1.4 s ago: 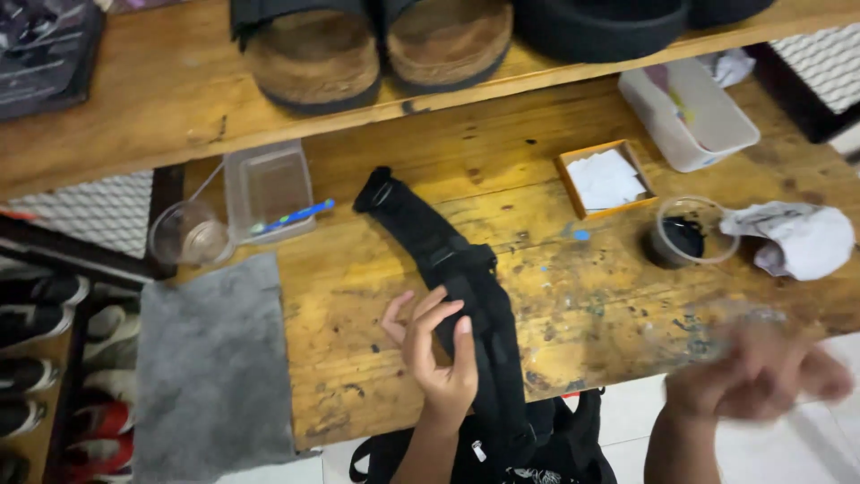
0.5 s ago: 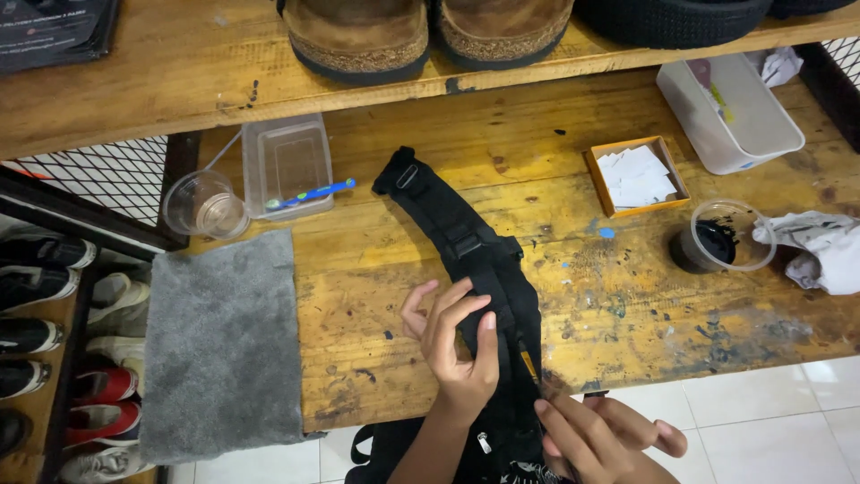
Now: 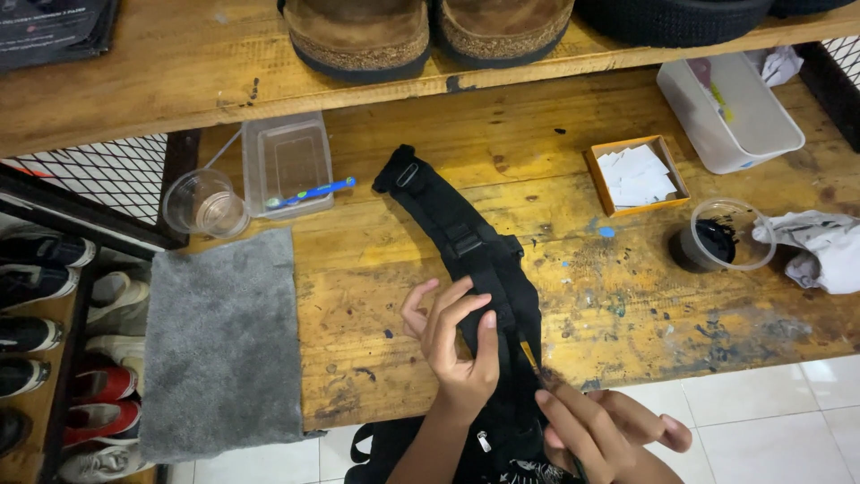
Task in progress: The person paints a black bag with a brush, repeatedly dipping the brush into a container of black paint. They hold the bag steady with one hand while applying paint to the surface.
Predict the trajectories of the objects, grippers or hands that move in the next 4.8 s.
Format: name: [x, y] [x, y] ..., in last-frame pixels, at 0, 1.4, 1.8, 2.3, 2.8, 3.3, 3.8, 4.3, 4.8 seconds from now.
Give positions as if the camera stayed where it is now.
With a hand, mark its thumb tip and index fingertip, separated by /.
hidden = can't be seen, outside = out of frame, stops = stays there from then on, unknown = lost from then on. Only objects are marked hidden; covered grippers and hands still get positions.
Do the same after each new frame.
thin black paintbrush: [554, 406] [560, 415] [551, 402] [552, 405] [553, 419] [553, 425] [564, 418] [562, 407] [564, 405]
right hand: [674, 433]/[656, 435] [684, 443]/[666, 445] [672, 427]/[652, 431] [671, 428]/[654, 434] [658, 439]/[640, 451] [666, 441]/[643, 446] [692, 442]/[672, 442] [692, 435]/[668, 430] [690, 436]/[667, 428]

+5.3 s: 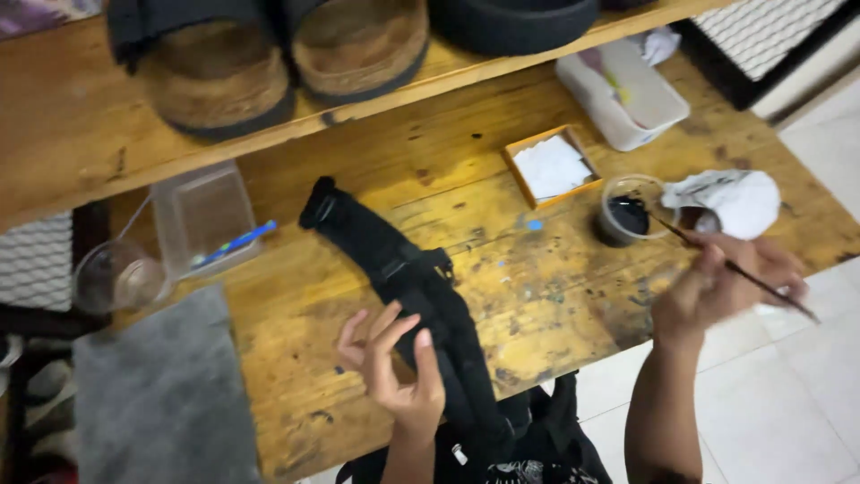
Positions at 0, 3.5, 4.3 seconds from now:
thin black paintbrush: [728, 263] [514, 417] [539, 424]
right hand: [714, 249]/[742, 248] [624, 413]/[610, 422] [635, 395]/[613, 388]

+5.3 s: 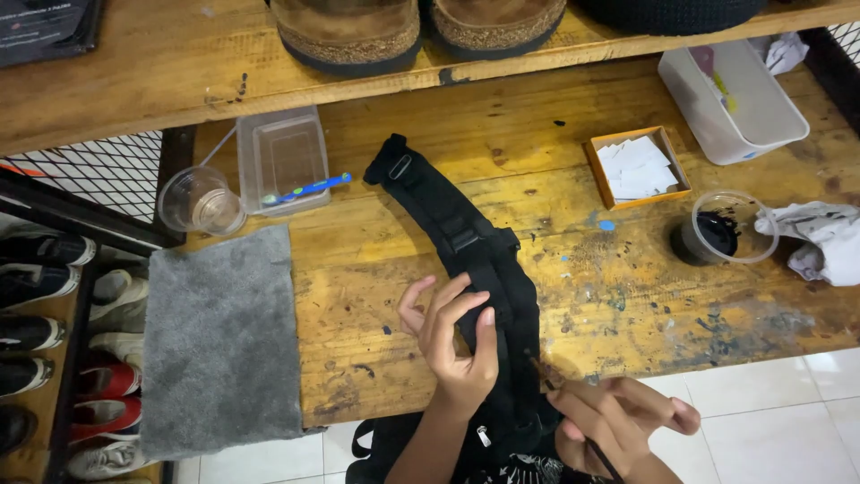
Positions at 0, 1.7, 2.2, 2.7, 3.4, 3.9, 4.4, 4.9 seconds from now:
thin black paintbrush: [572, 418] [569, 426] [749, 428] outside [802, 260] [678, 379] [575, 305] [593, 331]
black bag with padded strap: [507, 337] [510, 341] [509, 368] [502, 382] [516, 376] [522, 389] [548, 428] [563, 444]
left hand: [485, 307]/[485, 299] [488, 306]/[486, 297] [457, 345]/[482, 303] [447, 341]/[466, 316] [471, 337]/[464, 336] [478, 355]/[472, 360] [486, 398]/[494, 408] [511, 406]/[511, 406]
right hand: [693, 419]/[674, 414] [695, 436]/[671, 432] [734, 402]/[699, 385] outside/[848, 371] [793, 245]/[757, 245] [650, 367]/[625, 343] [549, 349]/[517, 305] [565, 372]/[535, 345]

